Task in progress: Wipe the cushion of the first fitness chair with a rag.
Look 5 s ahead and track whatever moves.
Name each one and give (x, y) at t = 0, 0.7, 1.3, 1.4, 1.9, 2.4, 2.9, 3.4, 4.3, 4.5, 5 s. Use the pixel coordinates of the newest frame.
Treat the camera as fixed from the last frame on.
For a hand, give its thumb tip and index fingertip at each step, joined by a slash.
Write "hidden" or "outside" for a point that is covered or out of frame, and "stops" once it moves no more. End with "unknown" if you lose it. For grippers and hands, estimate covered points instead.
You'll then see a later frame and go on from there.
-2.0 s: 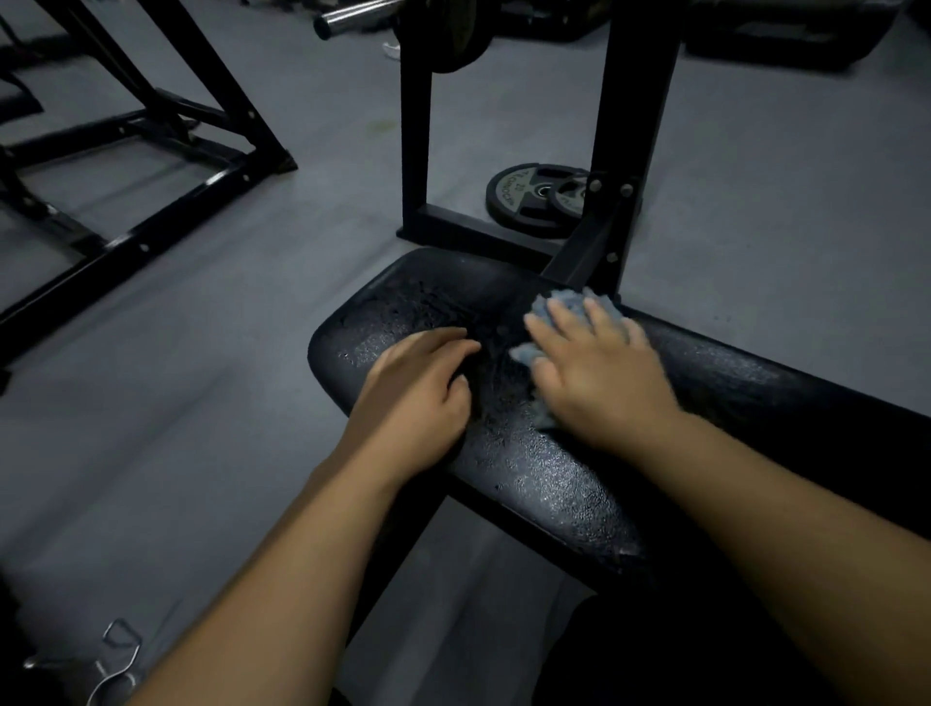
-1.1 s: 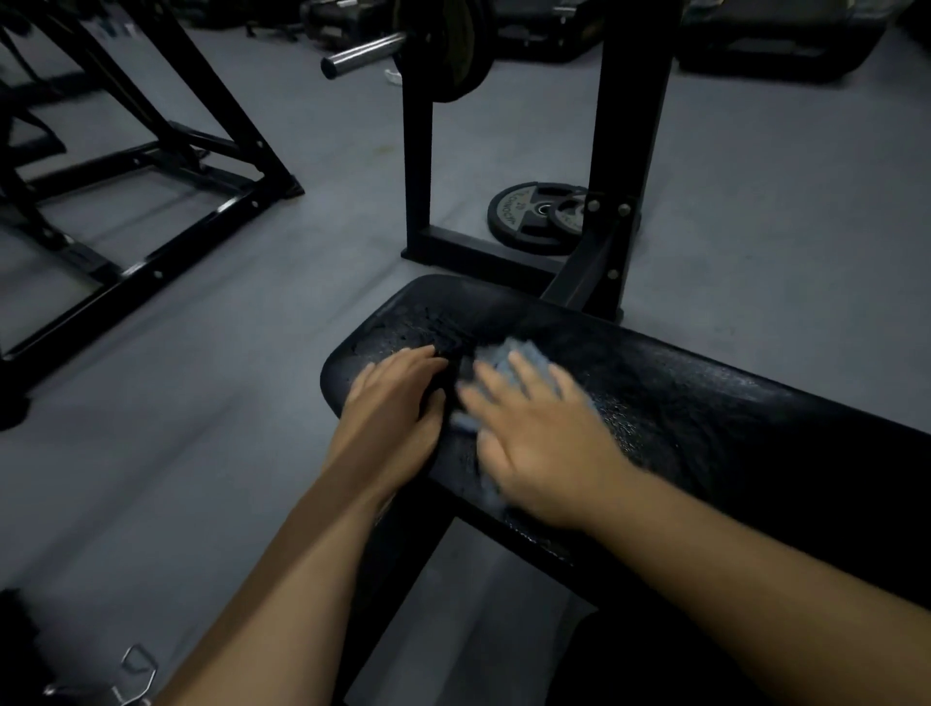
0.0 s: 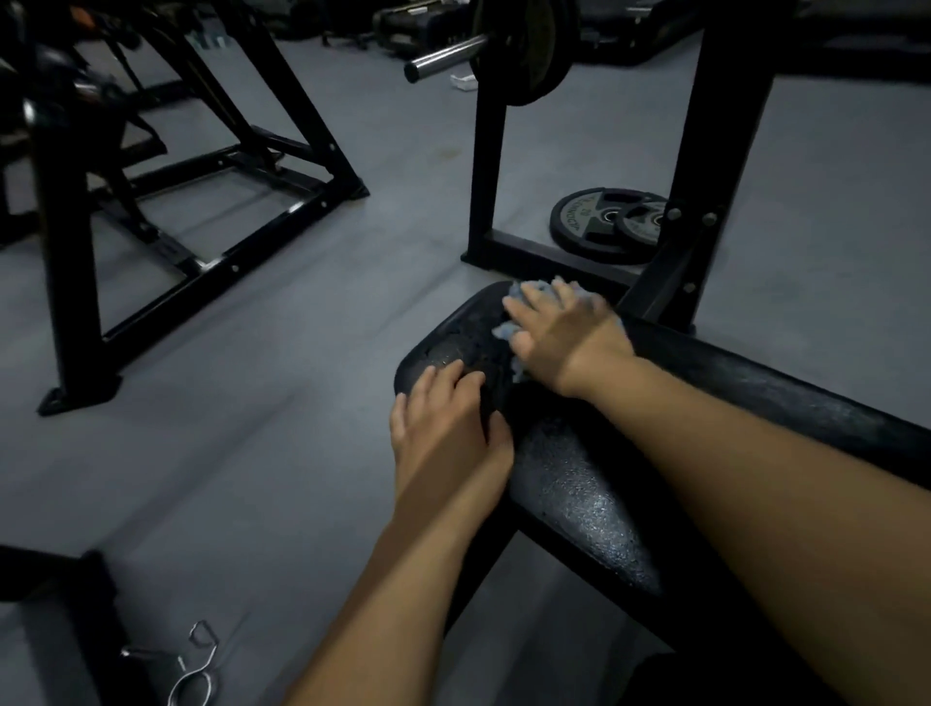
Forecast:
blue-gray rag: (535, 306) (493, 377) (489, 361) (493, 410) (555, 409) (674, 375) (710, 497) (761, 556) outside outside outside
left hand: (494, 408)/(485, 366) (449, 444)/(438, 400) (433, 474)/(429, 389) (450, 470)/(445, 386) (508, 469)/(513, 399) (555, 466)/(557, 398) (633, 454)/(626, 391) (728, 457)/(716, 388) outside/(918, 486) outside outside
right hand: (516, 326)/(506, 300) (497, 416)/(475, 387) (459, 416)/(452, 369) (480, 498)/(454, 436) (537, 444)/(537, 386) (566, 380)/(573, 337) (707, 524)/(676, 435) (771, 603)/(743, 493) outside outside outside

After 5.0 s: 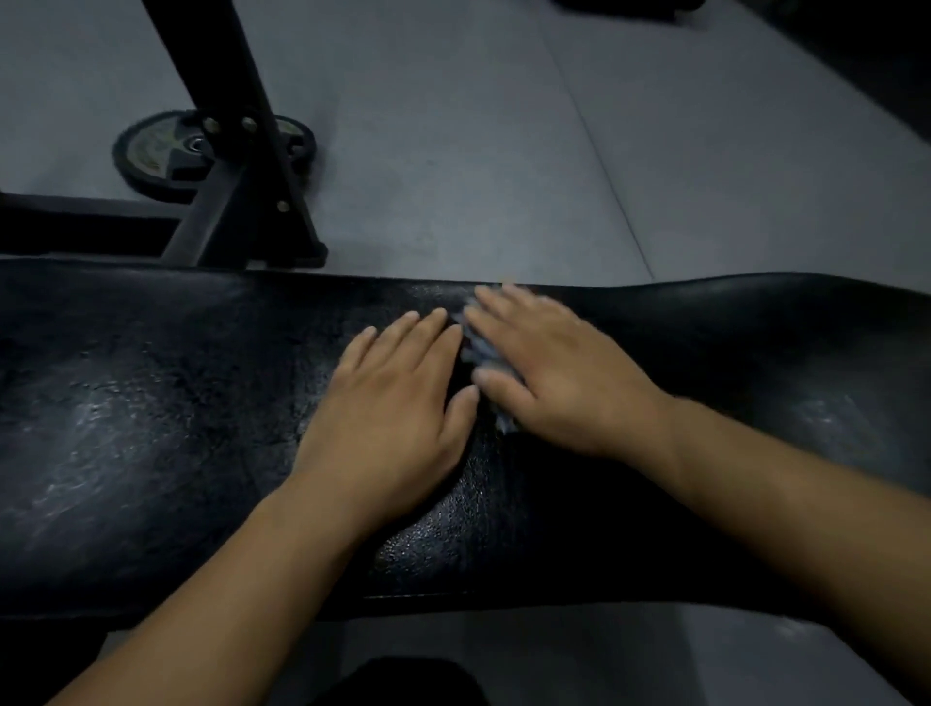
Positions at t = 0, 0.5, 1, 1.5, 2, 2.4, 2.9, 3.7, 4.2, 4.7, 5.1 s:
blue-gray rag: (487, 357) (535, 320) (609, 520) (374, 553) (305, 539) (454, 333) (624, 347) outside hidden hidden hidden
left hand: (471, 384)/(455, 325) (494, 387)/(478, 333) (558, 427)/(551, 344) (282, 470)/(255, 381) (241, 453)/(229, 373) (400, 443)/(376, 364) (633, 448)/(596, 366) outside/(877, 266) unknown
right hand: (476, 371)/(470, 305) (536, 320)/(521, 274) (647, 546)/(583, 450) (396, 579)/(330, 503) (248, 493)/(226, 413) (452, 331)/(440, 280) (621, 354)/(600, 296) outside unknown

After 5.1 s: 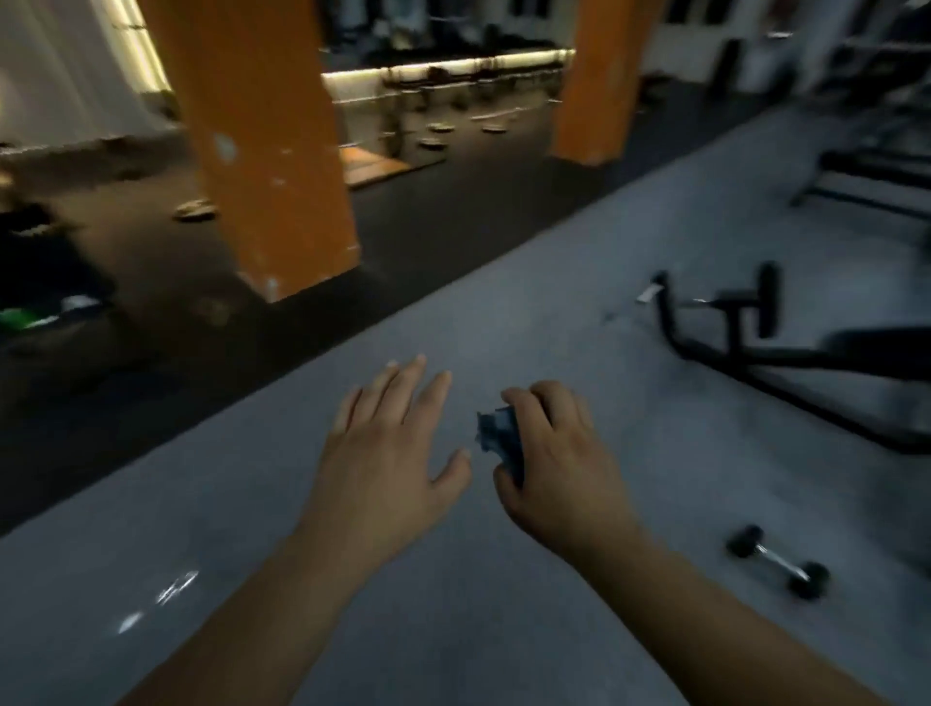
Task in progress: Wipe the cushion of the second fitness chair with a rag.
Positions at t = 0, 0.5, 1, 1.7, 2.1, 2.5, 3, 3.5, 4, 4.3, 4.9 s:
blue-gray rag: (502, 435) (876, 344) (930, 240) outside outside outside outside outside outside outside outside
left hand: (465, 450)/(443, 366) (868, 313)/(864, 268) (912, 212)/(930, 180) outside outside outside outside outside outside outside outside
right hand: (502, 467)/(507, 403) (865, 362)/(897, 327) (913, 254)/outside outside outside outside outside outside outside outside outside

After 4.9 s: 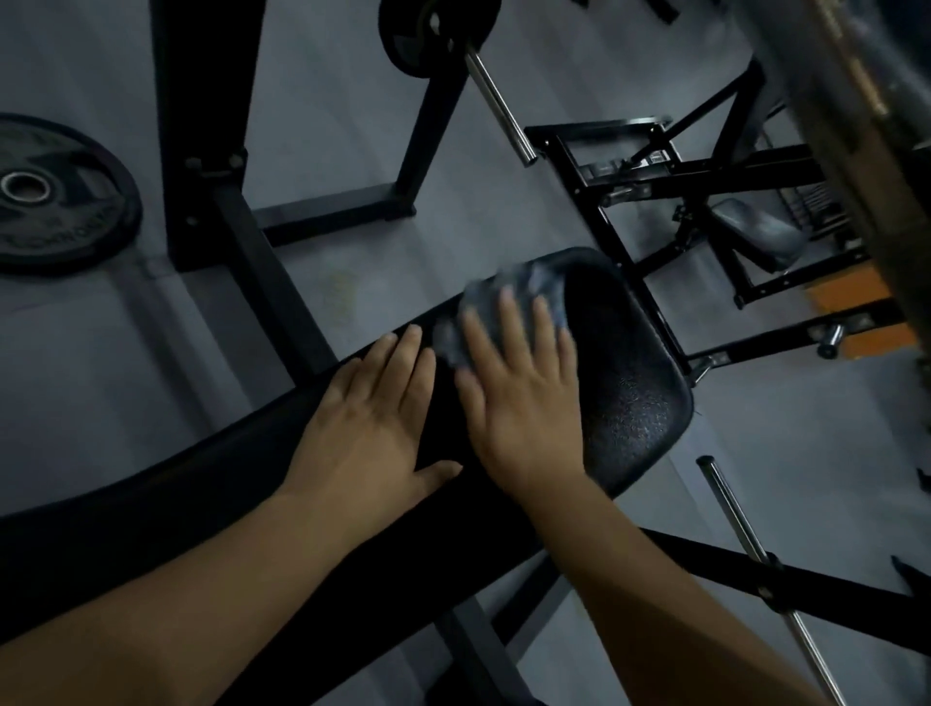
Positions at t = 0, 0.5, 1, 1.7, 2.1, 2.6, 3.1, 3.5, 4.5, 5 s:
blue-gray rag: (499, 313) (488, 418) (535, 411) (483, 424) (468, 435) (468, 385) (356, 568) (321, 588) (326, 464) (334, 504)
left hand: (460, 461)/(419, 348) (449, 495)/(411, 369) (416, 546)/(384, 414) (414, 545)/(372, 414) (410, 554)/(368, 411) (390, 581)/(332, 427) (361, 610)/(302, 476) (343, 640)/(283, 489) (293, 642)/(236, 516) (273, 653)/(234, 521)
right hand: (465, 369)/(476, 312) (472, 488)/(469, 425) (509, 457)/(525, 396) (475, 491)/(467, 426) (465, 485)/(458, 415) (431, 416)/(440, 347) (367, 604)/(335, 540) (336, 629)/(300, 564) (325, 494)/(314, 424) (312, 537)/(311, 466)

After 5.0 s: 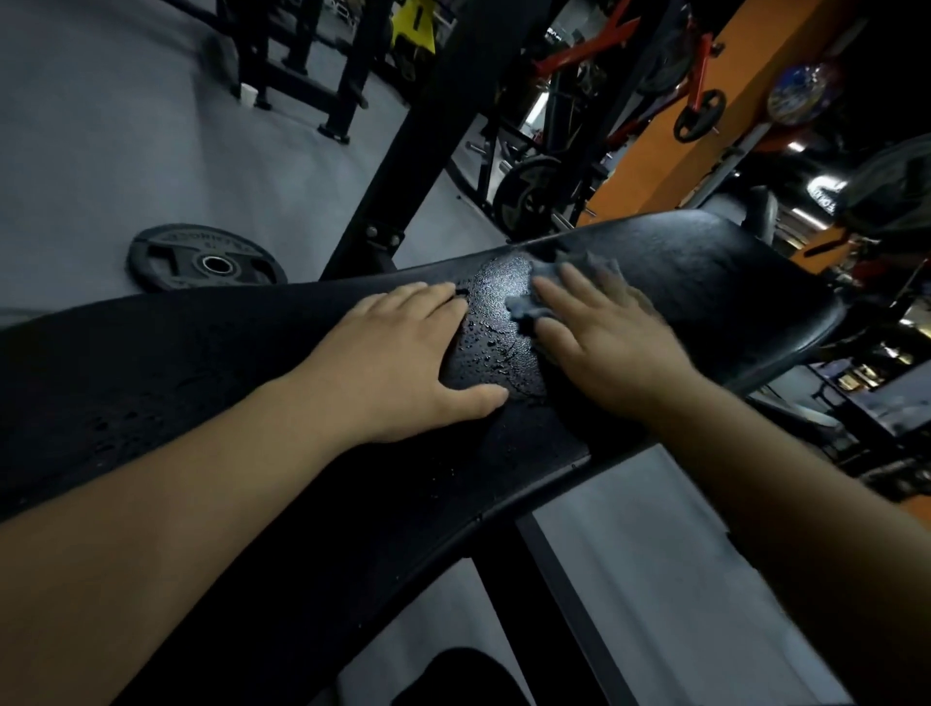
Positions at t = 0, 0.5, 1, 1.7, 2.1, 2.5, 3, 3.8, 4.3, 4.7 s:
blue-gray rag: (556, 291) (494, 349) (535, 351) (420, 284) (430, 332) (425, 398) (452, 380) (362, 347) (415, 334) (428, 376)
left hand: (508, 390)/(470, 287) (479, 394)/(466, 309) (458, 399)/(454, 325) (426, 389)/(413, 317) (391, 387)/(395, 348) (353, 420)/(363, 360) (345, 406)/(353, 348) (301, 418)/(295, 352) (289, 422)/(286, 355) (264, 414)/(284, 350)
right hand: (536, 313)/(531, 270) (505, 413)/(487, 355) (565, 392)/(533, 314) (419, 339)/(396, 306) (424, 407)/(401, 354) (416, 485)/(392, 424) (462, 445)/(442, 383) (380, 383)/(349, 329) (401, 366)/(387, 319) (417, 415)/(408, 357)

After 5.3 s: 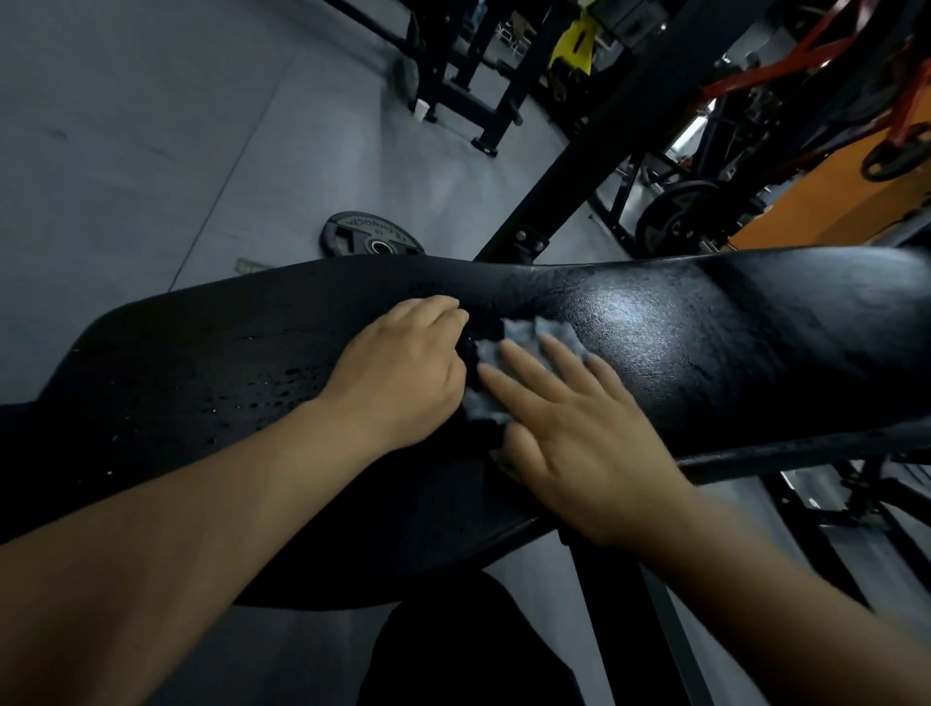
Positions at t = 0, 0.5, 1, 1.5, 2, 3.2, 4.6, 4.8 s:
blue-gray rag: (516, 364) (503, 307) (515, 302) (517, 338) (457, 390) (406, 267) (406, 384) (382, 350)
left hand: (451, 348)/(459, 310) (430, 332)/(436, 306) (424, 336)/(434, 295) (416, 343)/(426, 304) (404, 340)/(416, 304) (373, 320)/(379, 284) (311, 353)/(329, 310) (314, 350)/(330, 307)
right hand: (508, 423)/(484, 368) (511, 339)/(493, 293) (525, 322)/(512, 280) (480, 393)/(479, 339) (433, 460)/(425, 406) (400, 288)/(398, 267) (410, 456)/(389, 398) (352, 425)/(343, 365)

